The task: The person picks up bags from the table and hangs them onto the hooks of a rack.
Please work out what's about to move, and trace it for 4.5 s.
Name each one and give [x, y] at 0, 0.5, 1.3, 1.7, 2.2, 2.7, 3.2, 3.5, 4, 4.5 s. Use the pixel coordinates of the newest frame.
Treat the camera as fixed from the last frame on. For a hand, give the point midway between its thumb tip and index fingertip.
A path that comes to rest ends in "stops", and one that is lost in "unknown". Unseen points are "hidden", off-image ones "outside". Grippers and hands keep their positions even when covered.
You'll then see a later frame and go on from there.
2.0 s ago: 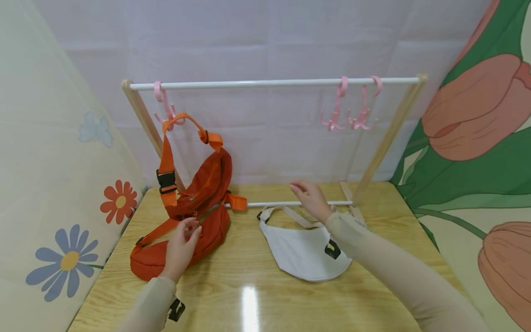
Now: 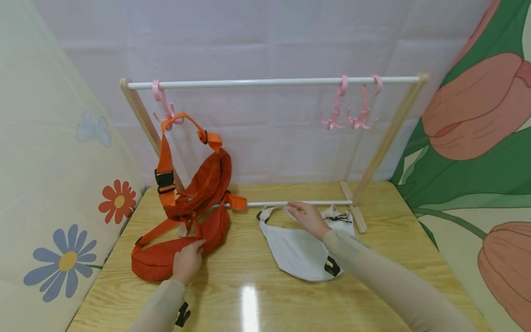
orange waist bag: [182, 248] [189, 249] [207, 228] [212, 222] [211, 223] [214, 223] [216, 219] [217, 215] [219, 210] [222, 207]
left hand: [203, 248] [205, 240] [202, 219] [198, 213] [194, 206] [192, 202] [190, 199] [189, 195] [192, 191] [198, 194]
right hand: [290, 206] [290, 208] [290, 209] [290, 210] [289, 210] [288, 211] [287, 214] [286, 218] [282, 225] [277, 230]

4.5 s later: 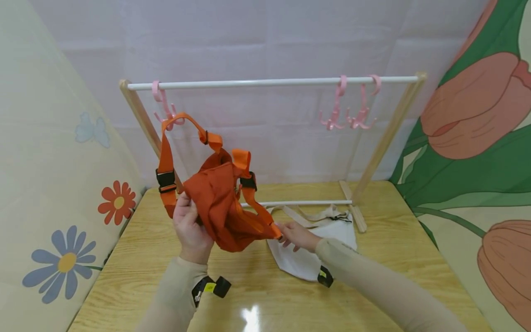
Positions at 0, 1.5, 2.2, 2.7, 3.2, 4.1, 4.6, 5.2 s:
orange waist bag: [222, 207] [227, 222] [232, 226] [244, 228] [254, 233] [293, 213] [282, 211] [291, 220]
left hand: [198, 194] [204, 215] [208, 225] [222, 237] [233, 249] [252, 238] [276, 221] [274, 220]
right hand: [277, 230] [289, 213] [308, 192] [317, 175] [318, 166] [309, 151] [307, 145] [312, 144]

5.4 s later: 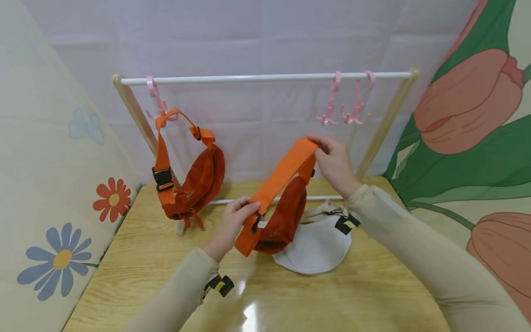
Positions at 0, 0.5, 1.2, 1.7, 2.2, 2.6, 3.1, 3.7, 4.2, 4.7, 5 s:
orange waist bag: [281, 218] [280, 230] [271, 226] [265, 222] [260, 222] [259, 222] [260, 225] [275, 229] [282, 214] [290, 221] [293, 219]
left hand: [262, 207] [249, 191] [240, 172] [243, 157] [251, 151] [251, 150] [257, 152] [269, 175] [274, 169] [275, 160] [277, 153]
right hand: [315, 141] [320, 150] [315, 161] [307, 172] [299, 182] [297, 187] [297, 181] [323, 160] [333, 154] [340, 149] [346, 145]

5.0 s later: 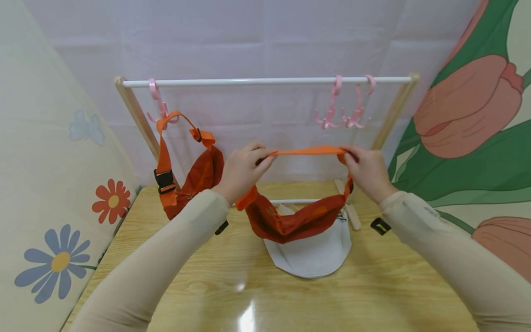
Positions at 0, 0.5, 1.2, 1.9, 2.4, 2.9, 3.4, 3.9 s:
orange waist bag: [293, 222] [299, 217] [303, 209] [307, 204] [308, 198] [305, 194] [303, 188] [302, 186]
left hand: [278, 156] [282, 144] [287, 134] [291, 122] [294, 116] [289, 109] stops
right hand: [346, 148] [353, 136] [359, 124] [363, 116] [364, 112] [358, 115] [355, 117] [353, 119]

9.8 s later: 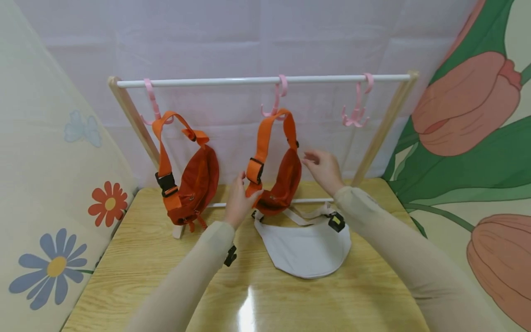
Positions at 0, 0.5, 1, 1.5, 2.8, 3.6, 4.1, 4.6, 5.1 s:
white waist bag: [304, 248] [304, 248] [304, 248] [304, 248] hidden [309, 247] [309, 241] [306, 236] [308, 225]
left hand: [254, 181] [255, 197] [254, 210] [256, 222] unknown
right hand: [306, 156] [310, 161] [313, 165] [314, 169] [322, 185] [321, 202] [319, 210] [311, 224] [305, 229]

